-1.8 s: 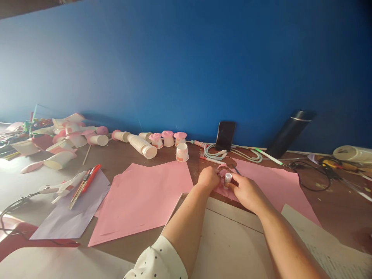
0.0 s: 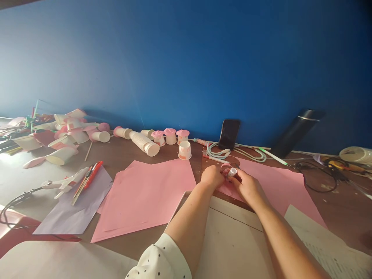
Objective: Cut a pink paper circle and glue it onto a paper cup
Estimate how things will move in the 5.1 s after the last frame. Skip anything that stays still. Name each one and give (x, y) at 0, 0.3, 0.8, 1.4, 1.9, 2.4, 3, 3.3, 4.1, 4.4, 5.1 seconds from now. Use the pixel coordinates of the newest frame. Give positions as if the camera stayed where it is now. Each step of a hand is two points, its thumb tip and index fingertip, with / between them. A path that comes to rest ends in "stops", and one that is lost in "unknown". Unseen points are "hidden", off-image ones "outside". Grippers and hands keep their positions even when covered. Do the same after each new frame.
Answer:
white glue stick: (231, 174) (230, 175) (243, 169) (232, 177) (235, 174) (232, 176) (231, 179) (237, 171) (231, 174) stops
right hand: (230, 177)/(228, 173) (231, 178)/(227, 172) (238, 171)/(237, 166) (231, 179)/(227, 173) (233, 177)/(231, 175) (231, 177)/(228, 172) (231, 181)/(226, 171) (235, 174)/(233, 169) (231, 177)/(226, 171) stops

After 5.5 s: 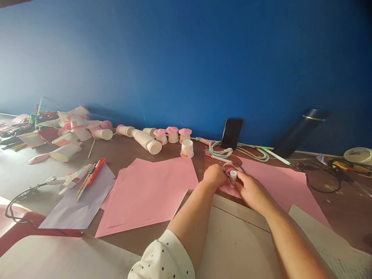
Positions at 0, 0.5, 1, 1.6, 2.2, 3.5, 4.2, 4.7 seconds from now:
white glue stick: (233, 177) (241, 170) (234, 174) (239, 171) (234, 178) (257, 176) stops
pink paper circle: (229, 171) (230, 172) (229, 170) (230, 172) (229, 172) (242, 161) stops
left hand: (227, 176)/(227, 179) (227, 175)/(227, 179) (229, 175)/(228, 176) (228, 176)/(227, 178) (226, 178)/(227, 179) (234, 165)/(238, 159) (238, 164)/(236, 167) (237, 165)/(238, 167)
right hand: (234, 179)/(228, 171) (239, 172)/(237, 166) (233, 177)/(229, 171) (237, 173)/(234, 167) (233, 181)/(228, 174) (244, 167)/(250, 175) (246, 166)/(250, 176) (245, 165)/(251, 179)

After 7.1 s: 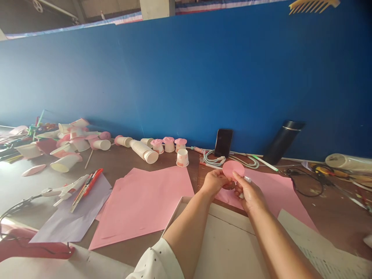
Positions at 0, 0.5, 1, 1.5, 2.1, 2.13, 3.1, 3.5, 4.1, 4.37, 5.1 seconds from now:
white glue stick: (247, 181) (247, 181) (242, 190) (243, 181) (243, 181) (243, 181) (240, 182) (242, 181) (237, 182) (235, 182) (230, 184)
pink paper circle: (234, 170) (235, 171) (230, 167) (232, 167) (232, 168) (231, 167) (203, 165) (200, 161) hidden hidden hidden
left hand: (239, 177)/(232, 176) (239, 177)/(233, 177) (234, 174)/(227, 178) (235, 174)/(228, 178) (234, 174)/(228, 179) (233, 174)/(227, 179) (210, 170)/(209, 169) (206, 163)/(205, 158) (193, 158)/(176, 152) (194, 158)/(178, 152) (191, 159)/(181, 156)
right hand: (233, 172)/(240, 182) (232, 173)/(235, 178) (235, 169)/(241, 182) (230, 172)/(236, 181) (231, 173)/(232, 180) (230, 173)/(231, 180) (228, 173)/(228, 176) (228, 173)/(230, 175) unknown

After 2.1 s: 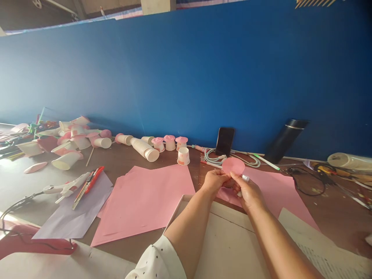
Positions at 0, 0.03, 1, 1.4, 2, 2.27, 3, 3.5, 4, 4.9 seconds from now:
white glue stick: (245, 180) (244, 180) (242, 180) (243, 180) (238, 180) (236, 181) (231, 183) (230, 183) (228, 183) (227, 180)
pink paper circle: (233, 167) (232, 166) (204, 163) (201, 159) hidden hidden hidden hidden hidden hidden
white paper cup: (183, 157) (183, 157) (183, 157) (183, 157) (184, 155) (184, 155) (187, 154) (190, 153) (207, 156) (213, 160)
left hand: (236, 173)/(229, 178) (234, 172)/(228, 177) (211, 169)/(210, 167) (207, 161)/(207, 157) (194, 156)/(177, 150) (195, 157)/(179, 151) (192, 157)/(182, 155) (196, 156)/(186, 152) (210, 162)/(202, 151) (219, 164)/(211, 160)

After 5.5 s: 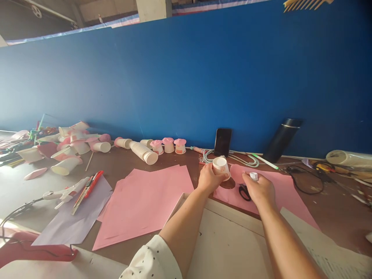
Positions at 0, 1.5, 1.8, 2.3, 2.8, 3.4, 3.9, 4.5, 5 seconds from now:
white glue stick: (253, 177) (245, 168) (246, 167) (239, 168) (237, 168) (235, 169) (232, 169) (227, 166) (237, 164)
white paper cup: (221, 168) (226, 180) stops
left hand: (226, 176)/(217, 169) (235, 189)/(225, 170) (234, 186)/(228, 175) stops
right hand: (243, 174)/(243, 179) (242, 165)/(245, 157) (242, 165)/(247, 157) (234, 169)/(236, 166) (233, 171)/(235, 169) (232, 172)/(234, 168) (230, 173)/(231, 170) (225, 169)/(227, 165) (233, 165)/(236, 164)

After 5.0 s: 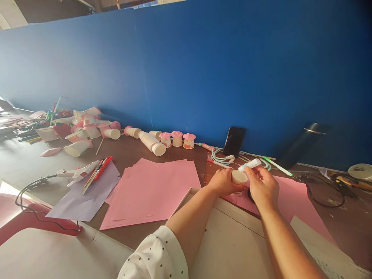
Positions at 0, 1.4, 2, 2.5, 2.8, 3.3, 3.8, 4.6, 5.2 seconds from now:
white glue stick: (250, 165) (250, 167) (246, 168) (243, 170) (243, 170) (245, 171) (258, 168) (247, 166) (248, 168)
right hand: (246, 166)/(248, 165) (247, 166)/(247, 169) (242, 167)/(246, 168) (240, 170)/(242, 171) (241, 171)/(242, 170) (242, 173)/(243, 167) (253, 170)/(254, 164) (246, 168)/(245, 162) (247, 171)/(246, 167)

